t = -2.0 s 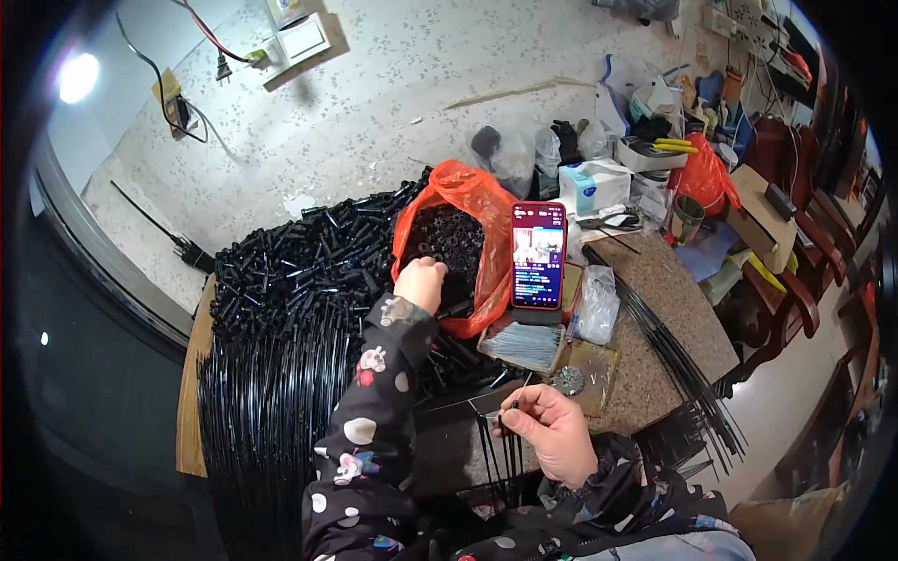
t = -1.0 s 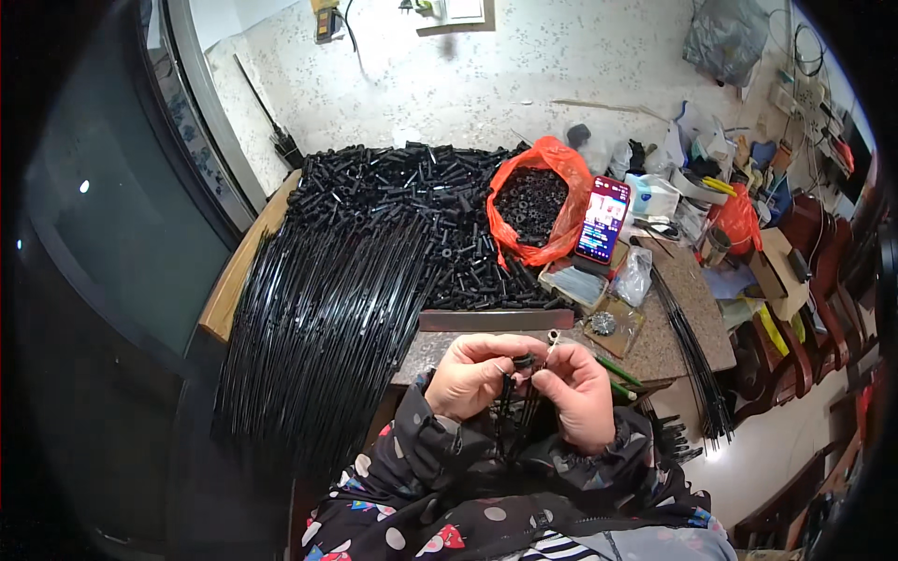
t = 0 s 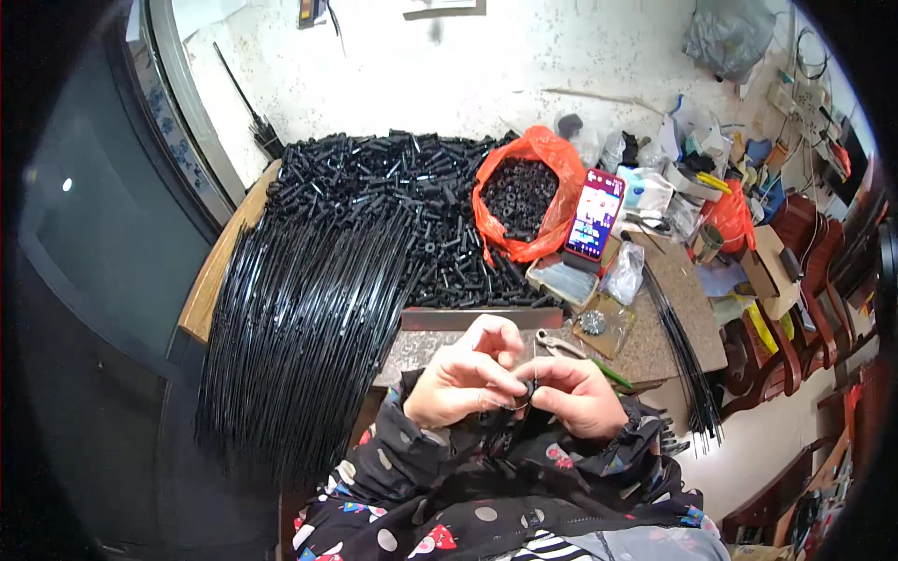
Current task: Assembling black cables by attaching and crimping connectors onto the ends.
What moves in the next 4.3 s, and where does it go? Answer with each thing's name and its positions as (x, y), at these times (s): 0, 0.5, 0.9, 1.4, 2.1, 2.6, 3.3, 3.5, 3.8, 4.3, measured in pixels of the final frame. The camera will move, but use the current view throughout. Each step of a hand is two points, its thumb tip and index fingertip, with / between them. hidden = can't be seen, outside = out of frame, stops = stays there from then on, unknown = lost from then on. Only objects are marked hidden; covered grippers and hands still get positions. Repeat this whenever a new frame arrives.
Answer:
green-handled pincers: (584, 359) (584, 359) (584, 359) (584, 359) (584, 359) (589, 341) (531, 419) (513, 441) (515, 438) (514, 423)
bundle of thin black rods: (508, 421) (514, 409) (521, 416) (516, 416) (507, 406) (450, 375) (434, 422) (428, 432) (447, 410) (454, 390)
black plastic ring connector: (523, 388) (531, 364) (536, 373) (521, 383) (507, 382) (451, 358) (433, 398) (438, 395) (446, 391) (454, 370)
thin metal wire: hidden (554, 346) (529, 358) (547, 370) (531, 366) hidden hidden hidden hidden (486, 364)
left hand: (516, 412)/(524, 394) (525, 392)/(517, 380) (531, 400)/(525, 381) (540, 406)/(536, 382) (516, 410)/(527, 392) (490, 381)/(490, 385) (430, 383)/(472, 358) (422, 403)/(478, 382) (488, 405)/(504, 382) (504, 391)/(512, 367)
right hand: (543, 403)/(525, 378) (546, 389)/(544, 364) (555, 397)/(550, 376) (539, 409)/(549, 378) (551, 405)/(558, 388) (603, 396)/(605, 371) (587, 478)/(587, 462) (580, 488)/(564, 483) (552, 493)/(534, 463) (549, 488)/(538, 453)

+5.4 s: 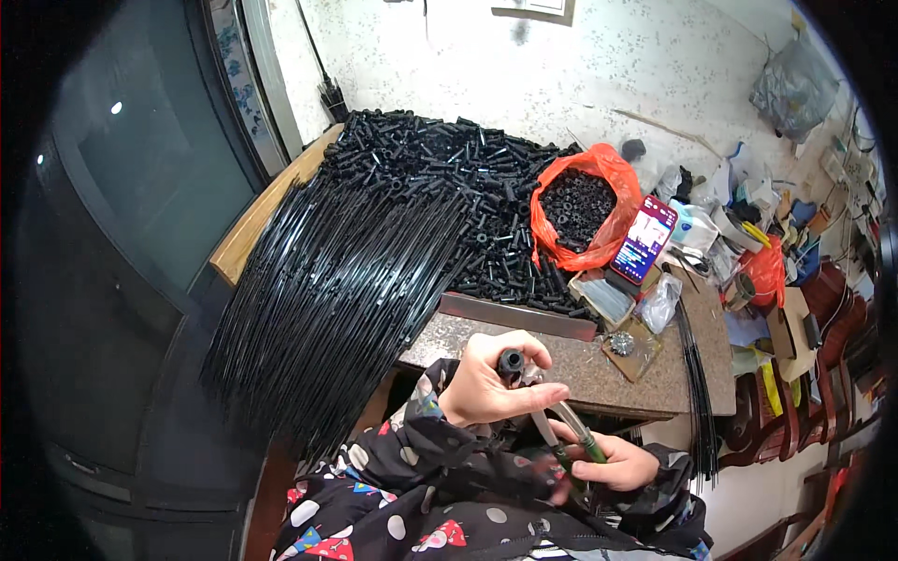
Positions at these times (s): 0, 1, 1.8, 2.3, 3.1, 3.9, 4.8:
green-handled pincers: (564, 426) (593, 379) (537, 432) (570, 385) (621, 298) (622, 308) (644, 332)
bundle of thin black rods: (508, 380) (490, 362) (485, 392) (512, 353) (521, 340) (524, 372) (555, 393)
black plastic ring connector: (512, 362) (493, 348) (488, 376) (513, 340) (523, 330) (527, 361) (555, 380)
left hand: (568, 407)/(558, 379) (553, 381)/(538, 339) (545, 415)/(544, 380) (563, 375)/(559, 333) (570, 372)/(561, 326) (571, 400)/(571, 368) (598, 414)/(594, 360)
right hand: (581, 471)/(556, 436) (583, 434)/(584, 428) (561, 485)/(536, 452) (564, 439)/(562, 432) (636, 338)/(637, 331) (640, 349)/(640, 343) (583, 397)/(597, 384)

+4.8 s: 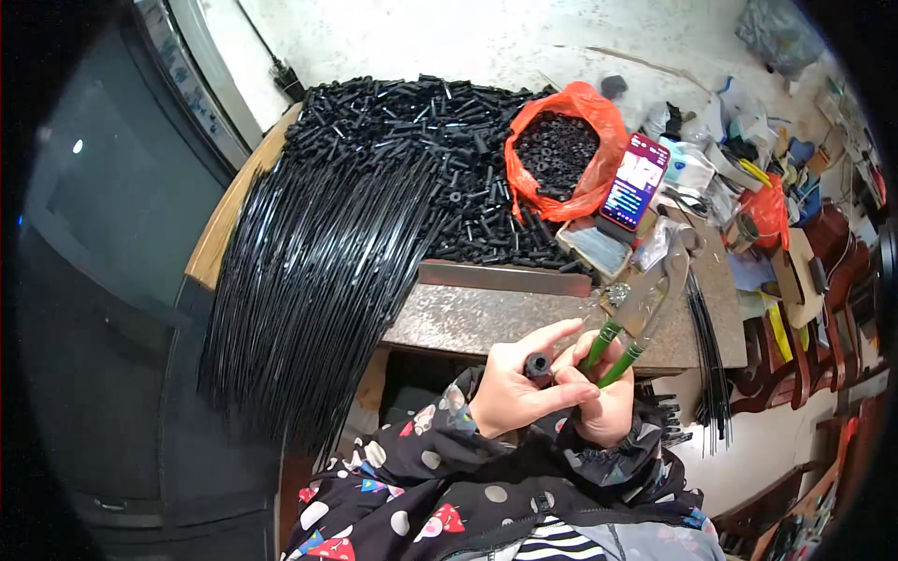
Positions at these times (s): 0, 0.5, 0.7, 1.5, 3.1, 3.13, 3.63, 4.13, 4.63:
green-handled pincers: (636, 320) (640, 345) (648, 402) (551, 430) (575, 329) (575, 327) (595, 339) stops
bundle of thin black rods: (539, 381) (517, 398) (515, 416) (463, 396) (445, 392) (443, 388) (718, 304) hidden hidden
black plastic ring connector: (537, 366) (518, 382) (515, 402) (462, 379) (445, 378) (444, 374) (704, 250) hidden hidden
left hand: (590, 402)/(582, 339) (571, 415)/(546, 343) (574, 447)/(562, 358) (528, 413)/(522, 381) (487, 421)/(517, 365) (489, 415)/(508, 353) (469, 333)/(462, 237) (432, 412)/(435, 392) (342, 321)/(331, 319)
right hand: (571, 386)/(586, 369) (549, 409)/(568, 391) (539, 436)/(567, 406) (563, 490)/(532, 453) (596, 376)/(613, 351) (598, 374)/(615, 348) (715, 342)/(730, 313) (721, 357)/(735, 342) (723, 367)/(741, 349)

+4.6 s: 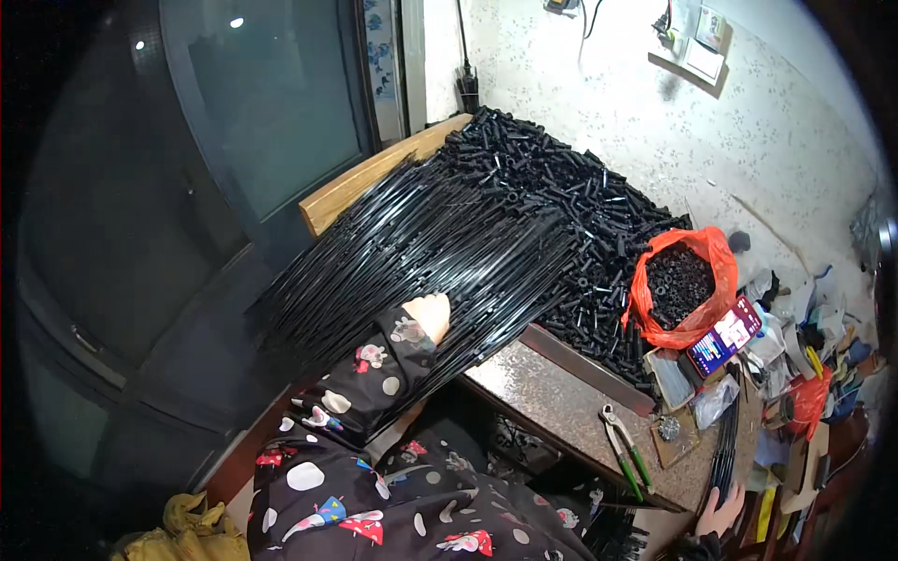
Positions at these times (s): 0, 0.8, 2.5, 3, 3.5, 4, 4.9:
bundle of thin black rods: hidden (497, 216) (661, 311) (675, 333) (671, 333) (648, 397) (603, 379)
left hand: (452, 329)/(443, 322) (451, 278)/(430, 276) (663, 363)/(666, 373) (644, 197)/(643, 228) (557, 349)/(554, 322) (658, 444)/(669, 437) (567, 449)/(606, 450)
right hand: (722, 505)/(742, 496) (637, 459)/(645, 442) (619, 456)/(615, 454) (644, 434)/(638, 428) (640, 441)/(632, 436) (655, 437)/(631, 427) (654, 388)/(636, 389)

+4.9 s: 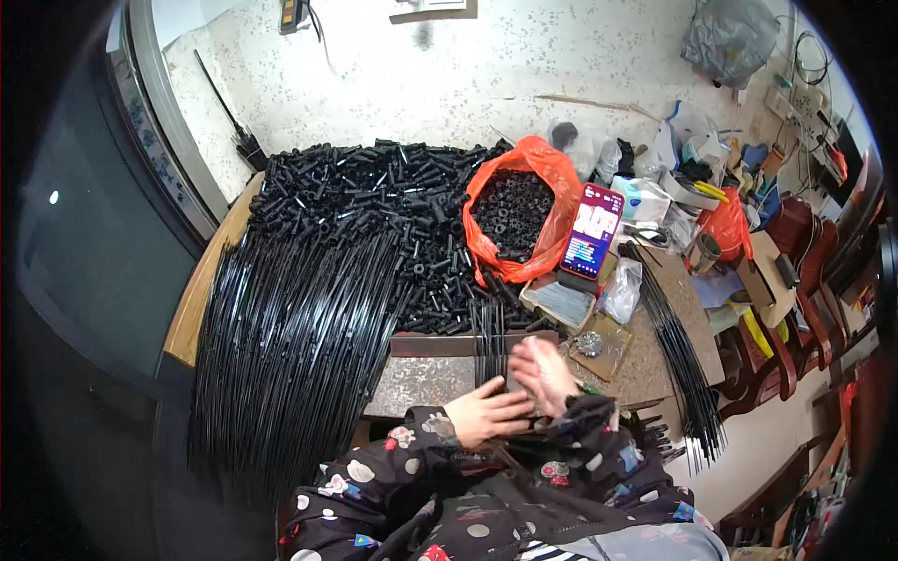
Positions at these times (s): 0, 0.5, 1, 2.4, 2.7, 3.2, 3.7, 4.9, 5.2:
bundle of thin black rods: (491, 367) (486, 366) (487, 367) (485, 372) (482, 365) (479, 374) (495, 373) (520, 343) (498, 357)
left hand: (498, 449)/(535, 432) (503, 445)/(528, 427) (516, 446)/(531, 422) (529, 435)/(543, 408) (523, 445)/(542, 429) (500, 451)/(520, 427) (519, 447)/(532, 424) (536, 434)/(556, 413) (515, 410)/(529, 397)
right hand: (547, 350)/(532, 356) (515, 360)/(505, 348) (504, 445)/(489, 433) (515, 441)/(483, 409) (560, 302)/(561, 299) (529, 413)/(500, 378) (520, 441)/(510, 428) (581, 313)/(585, 309) (562, 352)/(557, 347)

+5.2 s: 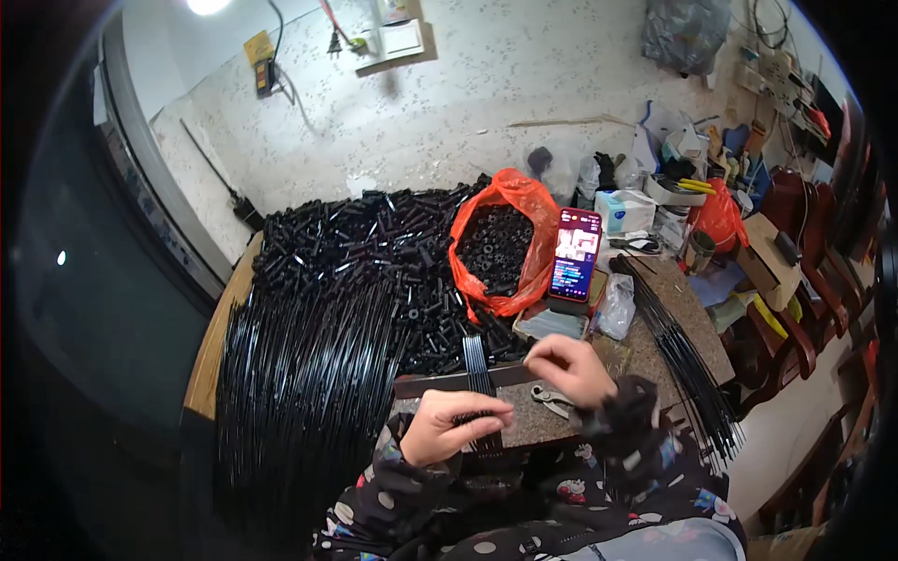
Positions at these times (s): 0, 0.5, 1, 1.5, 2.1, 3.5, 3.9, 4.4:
bundle of thin black rods: (483, 390) (475, 434) (472, 445) (476, 433) (485, 439) (483, 445) (485, 448) (485, 454)
thin metal wire: (516, 365) (521, 437) (509, 456) (500, 500) (493, 529) (489, 547) (490, 551) (491, 555)
left hand: (502, 437)/(514, 424) (517, 457)/(525, 442) (525, 475)/(533, 456) (530, 486)/(540, 462) (496, 476)/(503, 440) (500, 491)/(498, 435) stops
right hand: (547, 380)/(542, 375) (566, 461)/(547, 449) (565, 471)/(534, 466) (522, 489)/(494, 475) (519, 355)/(523, 354) (520, 375)/(511, 368) (516, 367)/(512, 365) (535, 373)/(525, 366)

